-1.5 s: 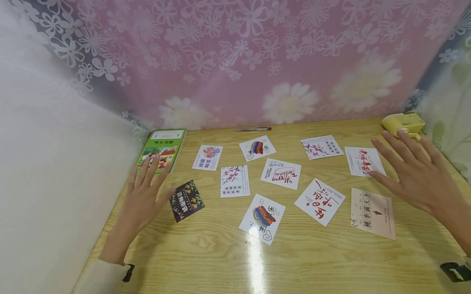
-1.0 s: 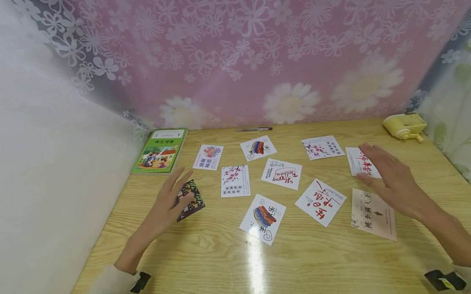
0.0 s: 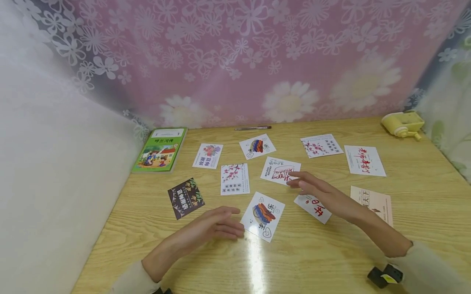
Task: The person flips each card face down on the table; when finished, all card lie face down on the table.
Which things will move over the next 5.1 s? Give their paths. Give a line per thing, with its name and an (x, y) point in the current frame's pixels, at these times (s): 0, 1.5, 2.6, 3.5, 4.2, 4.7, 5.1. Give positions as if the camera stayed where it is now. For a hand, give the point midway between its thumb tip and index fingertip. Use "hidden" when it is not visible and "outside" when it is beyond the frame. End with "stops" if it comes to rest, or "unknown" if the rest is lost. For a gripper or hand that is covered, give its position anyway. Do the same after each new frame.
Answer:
white card with cake picture: (263, 216) (267, 216) (258, 194) (263, 207) (264, 211) stops
left hand: (240, 211) (246, 209) (242, 195) (245, 205) (243, 206) (239, 204) (224, 183)
right hand: (300, 178) (276, 198) (281, 191) (279, 192) (277, 187) (273, 181) (263, 168)

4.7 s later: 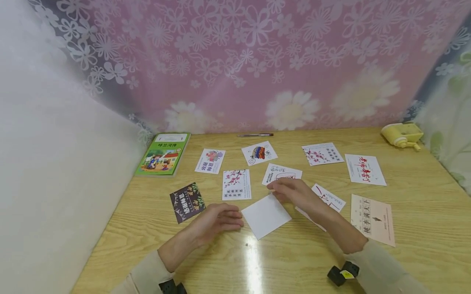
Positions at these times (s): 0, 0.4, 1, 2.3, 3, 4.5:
left hand: (241, 208) (226, 187) (222, 177) (221, 176) (226, 173) (220, 172)
right hand: (275, 186) (265, 173) (260, 169) (257, 172) (253, 178) (252, 183)

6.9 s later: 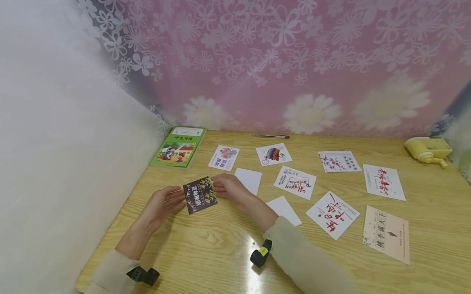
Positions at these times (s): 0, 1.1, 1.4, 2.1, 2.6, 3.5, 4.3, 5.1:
dark floral card with white back: (200, 194) (200, 182) (201, 182) (199, 185) (202, 187) stops
left hand: (182, 188) (190, 180) (191, 181) (188, 182) (189, 184) (196, 166) (209, 146) (216, 150)
right hand: (218, 179) (217, 182) (219, 181) (219, 180) (218, 179) (231, 163) (246, 149) (243, 148)

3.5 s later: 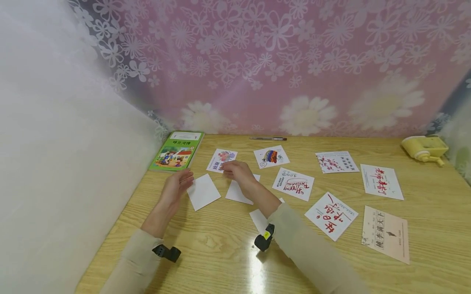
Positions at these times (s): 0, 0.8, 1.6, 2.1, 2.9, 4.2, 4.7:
left hand: (194, 170) (207, 150) (214, 154) (214, 150) (214, 149) (213, 160) (223, 153)
right hand: (229, 166) (244, 152) (240, 150) (237, 153) (236, 153) (234, 157) (245, 152)

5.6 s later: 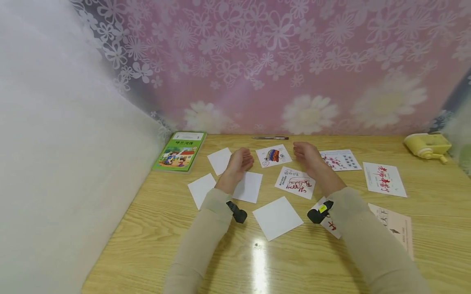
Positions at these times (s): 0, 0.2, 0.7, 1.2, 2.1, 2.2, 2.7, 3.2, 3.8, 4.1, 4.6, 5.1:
white card with cake picture: (274, 155) (274, 155) (274, 150) (273, 149) (269, 149) (269, 149) (266, 153) (265, 156) stops
left hand: (254, 151) (259, 151) (263, 152) (262, 149) (257, 150) (256, 151) (253, 153) (253, 156) (252, 154) (254, 152) (275, 159) (283, 164)
right hand: (299, 143) (297, 144) (294, 144) (292, 146) (289, 146) (289, 147) (285, 150) (285, 153) (282, 152) (285, 150) (303, 150) (324, 157)

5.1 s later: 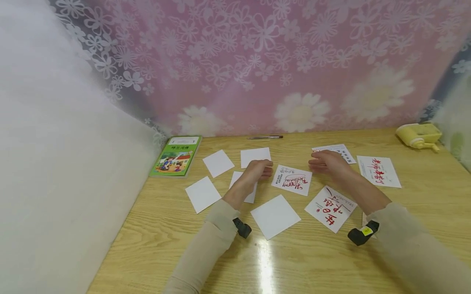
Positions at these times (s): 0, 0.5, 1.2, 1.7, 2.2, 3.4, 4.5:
white card with red Happy Birthday lettering: (292, 180) (292, 180) (293, 173) (294, 168) (293, 164) (288, 171) (287, 171)
left hand: (277, 163) (278, 164) (280, 164) (281, 164) (280, 163) (273, 171) (303, 180)
right hand: (317, 154) (321, 158) (315, 163) (310, 162) (311, 157) (303, 160) (321, 158)

